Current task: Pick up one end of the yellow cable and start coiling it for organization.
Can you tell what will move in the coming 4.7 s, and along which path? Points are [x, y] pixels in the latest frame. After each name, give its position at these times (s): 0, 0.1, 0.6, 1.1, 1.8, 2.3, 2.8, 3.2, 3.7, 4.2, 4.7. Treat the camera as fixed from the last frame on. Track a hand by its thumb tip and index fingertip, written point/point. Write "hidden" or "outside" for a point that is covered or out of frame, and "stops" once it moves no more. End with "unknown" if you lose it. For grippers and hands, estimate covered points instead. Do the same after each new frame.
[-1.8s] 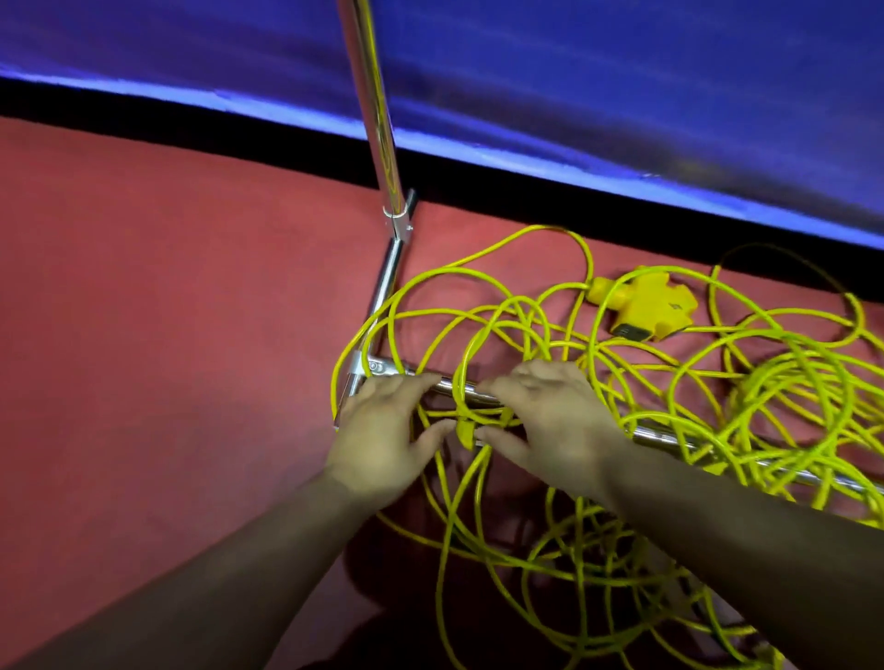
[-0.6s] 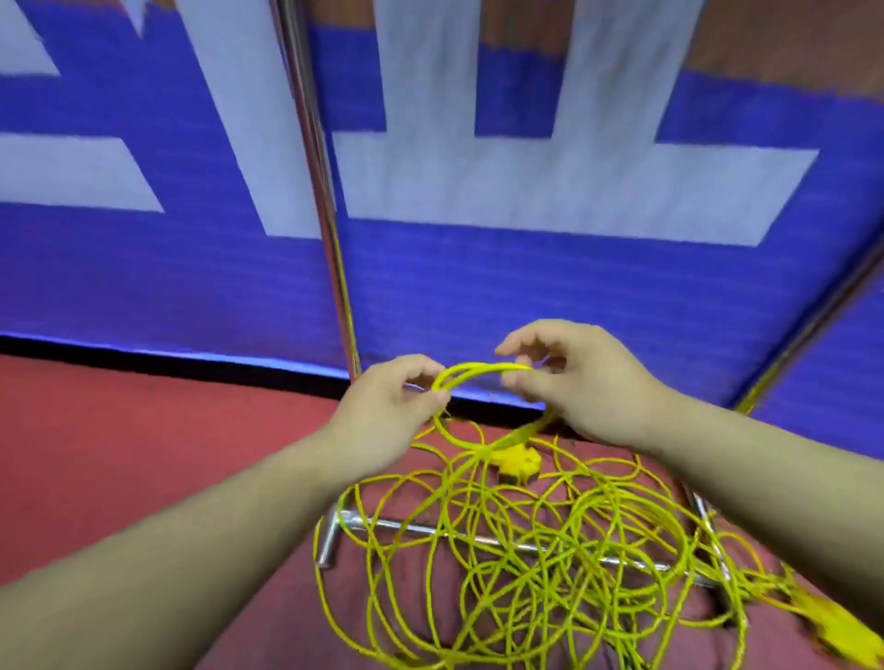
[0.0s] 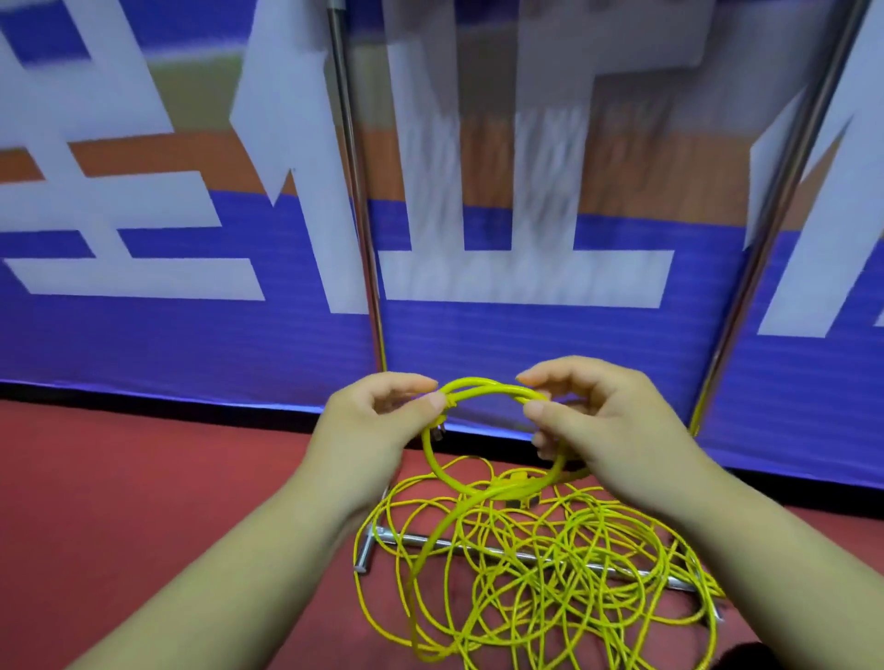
yellow extension cable with plug: [477, 387] [481, 389] [471, 360] [459, 371] [439, 368] [433, 379] [433, 340] [451, 413] [435, 434] [433, 423] [452, 357]
left hand: [450, 402]/[440, 392] [447, 413]/[442, 399] [419, 386]/[435, 376] [425, 383]/[420, 380] [392, 365]/[400, 384] [373, 357]/[383, 385] [360, 360]/[372, 378] [350, 356]/[370, 369] [378, 424]/[369, 432] [347, 417]/[358, 401] [361, 383]/[368, 397]
right hand: [528, 409]/[520, 390] [529, 408]/[518, 389] [521, 368]/[517, 361] [525, 364]/[524, 352] [482, 389]/[464, 381] [474, 410]/[465, 377] [488, 368]/[482, 344] [513, 354]/[518, 332] [510, 365]/[504, 348] [506, 398]/[505, 395] [505, 391]/[517, 400]

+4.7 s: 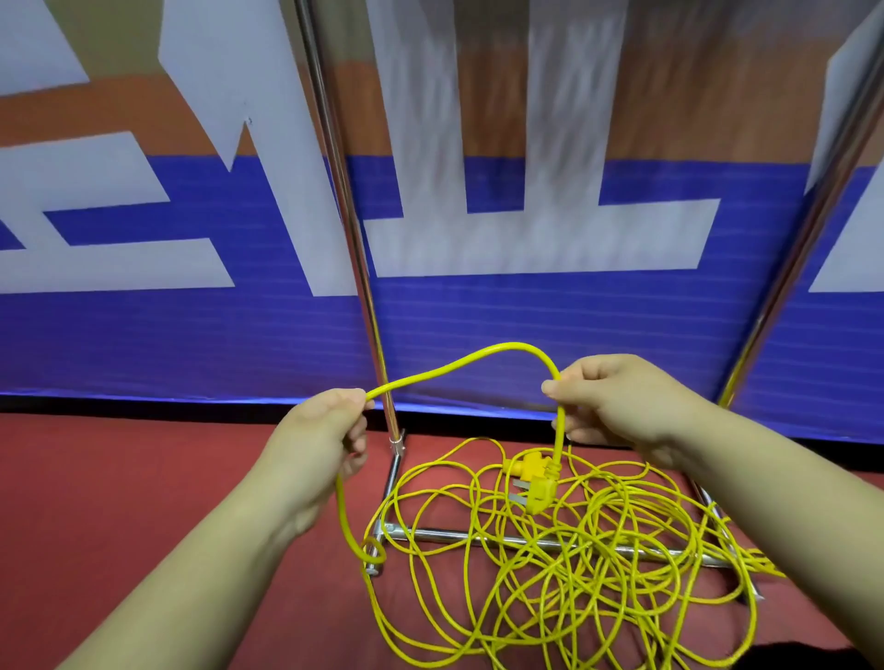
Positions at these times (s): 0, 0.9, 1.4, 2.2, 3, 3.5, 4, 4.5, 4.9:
yellow extension cable with plug: [477, 355] [541, 329] [574, 261] [568, 396] [531, 362] [533, 344] [534, 260] [543, 263] [545, 294]
left hand: [360, 390]/[370, 407] [406, 324]/[433, 346] [420, 347]/[457, 372] [524, 467]/[504, 446] [505, 387]/[504, 375] [482, 457]/[475, 395] [499, 390]/[501, 397] [475, 390]/[494, 414] [453, 404]/[465, 389]
right hand: [539, 387]/[554, 398] [635, 405]/[645, 422] [636, 360]/[640, 365] [601, 416]/[609, 345] [556, 497]/[583, 443] [588, 440]/[637, 414] [564, 447]/[617, 401] [600, 361]/[618, 402] [611, 388]/[592, 366]

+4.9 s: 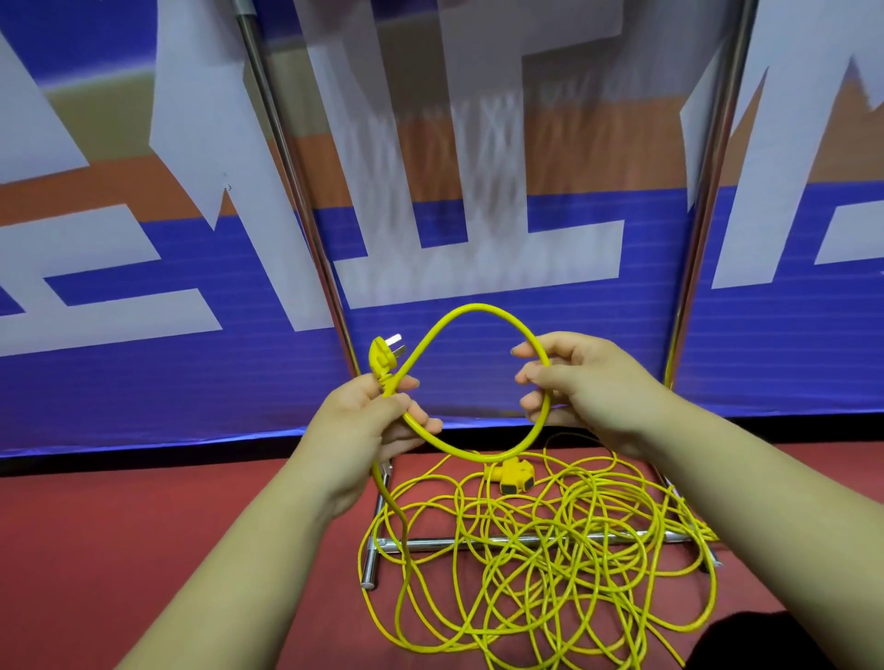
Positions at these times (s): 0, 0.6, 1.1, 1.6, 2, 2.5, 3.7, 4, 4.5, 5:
yellow extension cable with plug: [470, 307] [450, 396] [452, 396] [439, 393] [441, 396] [437, 374] [352, 492] [397, 430] [448, 408] [403, 361]
left hand: [407, 399]/[416, 387] [409, 390]/[431, 394] [413, 422]/[435, 430] [427, 398]/[451, 414] [431, 394]/[452, 423] [429, 392]/[424, 419] [286, 390]/[288, 417] [361, 391]/[357, 423] [447, 421]/[444, 428] [351, 360]/[359, 358]
right hand: [528, 374]/[512, 359] [490, 383]/[479, 381] [528, 339]/[520, 345] [500, 353]/[492, 354] [506, 343]/[498, 341] [513, 321]/[512, 313] [459, 417]/[469, 419] [445, 404]/[463, 414] [493, 390]/[519, 384] [514, 471]/[515, 448]

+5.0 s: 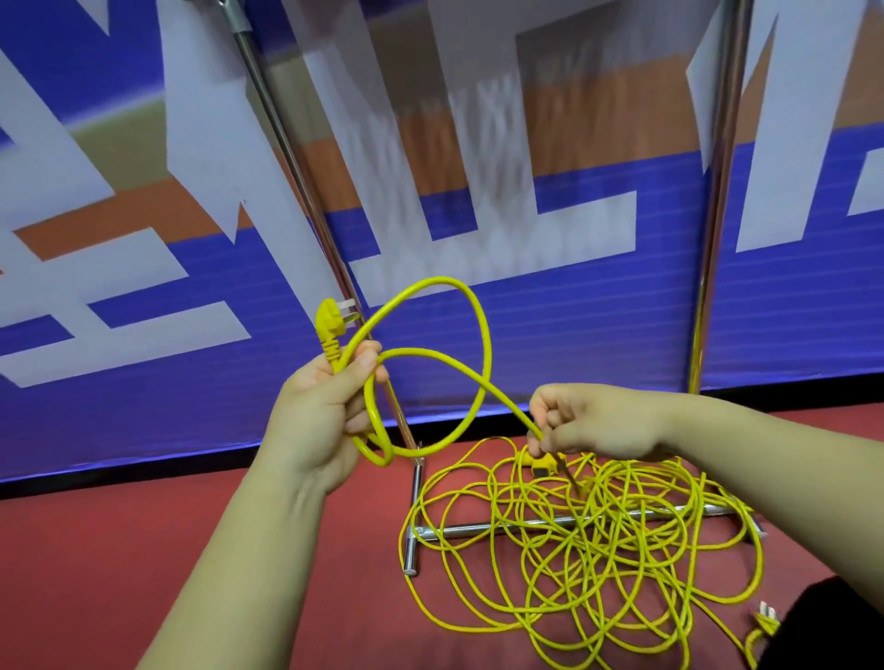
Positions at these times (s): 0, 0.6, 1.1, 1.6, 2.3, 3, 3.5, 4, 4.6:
yellow extension cable with plug: [421, 352] [397, 368] [414, 381] [417, 395] [399, 412] [438, 386] [421, 440] [434, 472] [424, 474]
left hand: [371, 355]/[378, 353] [342, 385]/[351, 403] [393, 385]/[404, 394] [375, 362]/[409, 372] [381, 359]/[390, 369] [335, 356]/[350, 365] [346, 350]/[354, 361] [387, 361]/[412, 385] [342, 327]/[373, 396]
right hand: [539, 452]/[539, 429] [561, 375]/[553, 372] [546, 352]/[541, 347] [477, 407]/[459, 395] [450, 455]/[414, 427] [495, 429]/[495, 396] [480, 333]/[458, 302] [492, 312]/[477, 296] [495, 324]/[475, 305]

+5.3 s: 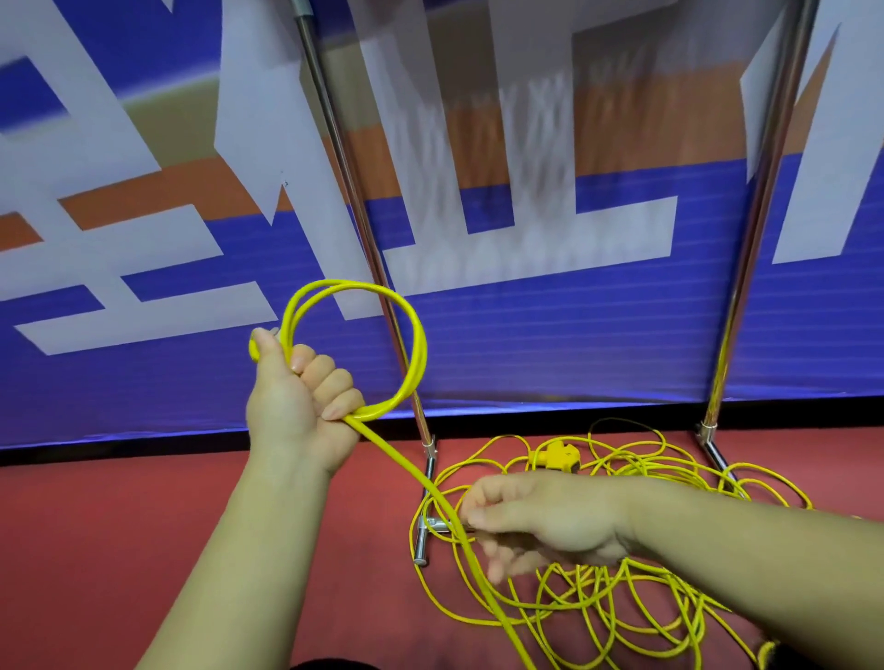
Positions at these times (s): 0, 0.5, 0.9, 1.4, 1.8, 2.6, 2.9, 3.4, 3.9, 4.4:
yellow extension cable with plug: [380, 412] [374, 423] [386, 449] [526, 438] [521, 429] [456, 395] [500, 398] [503, 422] [471, 450] [454, 374]
left hand: [256, 329]/[294, 374] [261, 344]/[301, 385] [301, 357]/[317, 398] [513, 400]/[505, 412] [511, 391]/[496, 399] [374, 347]/[397, 363] [430, 358]/[444, 380] [456, 363]/[484, 374] [463, 365]/[486, 378] [429, 337]/[440, 348]

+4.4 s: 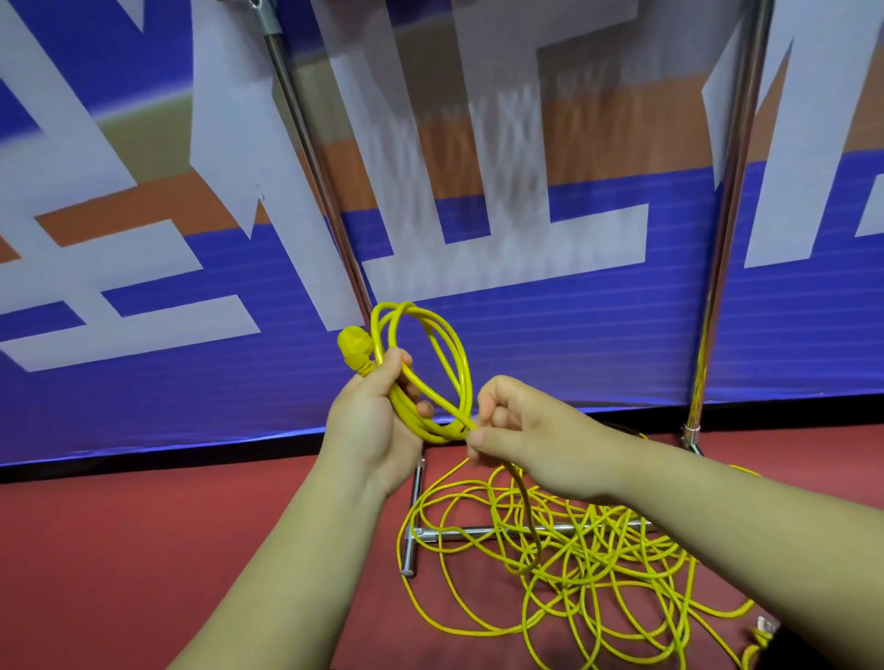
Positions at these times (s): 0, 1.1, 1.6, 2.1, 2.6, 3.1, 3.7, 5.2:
yellow extension cable with plug: [421, 387] [383, 418] [418, 439] [473, 431] [393, 426] [411, 410] [465, 419] [404, 414]
left hand: [397, 350]/[407, 361] [313, 343]/[322, 351] [404, 394]/[413, 405] [469, 394]/[480, 410] [344, 344]/[358, 349] [361, 371]/[378, 365] [418, 356]/[450, 365] [371, 355]/[372, 365]
right hand: [473, 436]/[484, 427] [500, 466]/[503, 461] [516, 398]/[512, 399] [513, 381]/[502, 368] [541, 422]/[536, 410] [558, 368]/[545, 365] [503, 385]/[486, 366] [511, 435]/[513, 425]

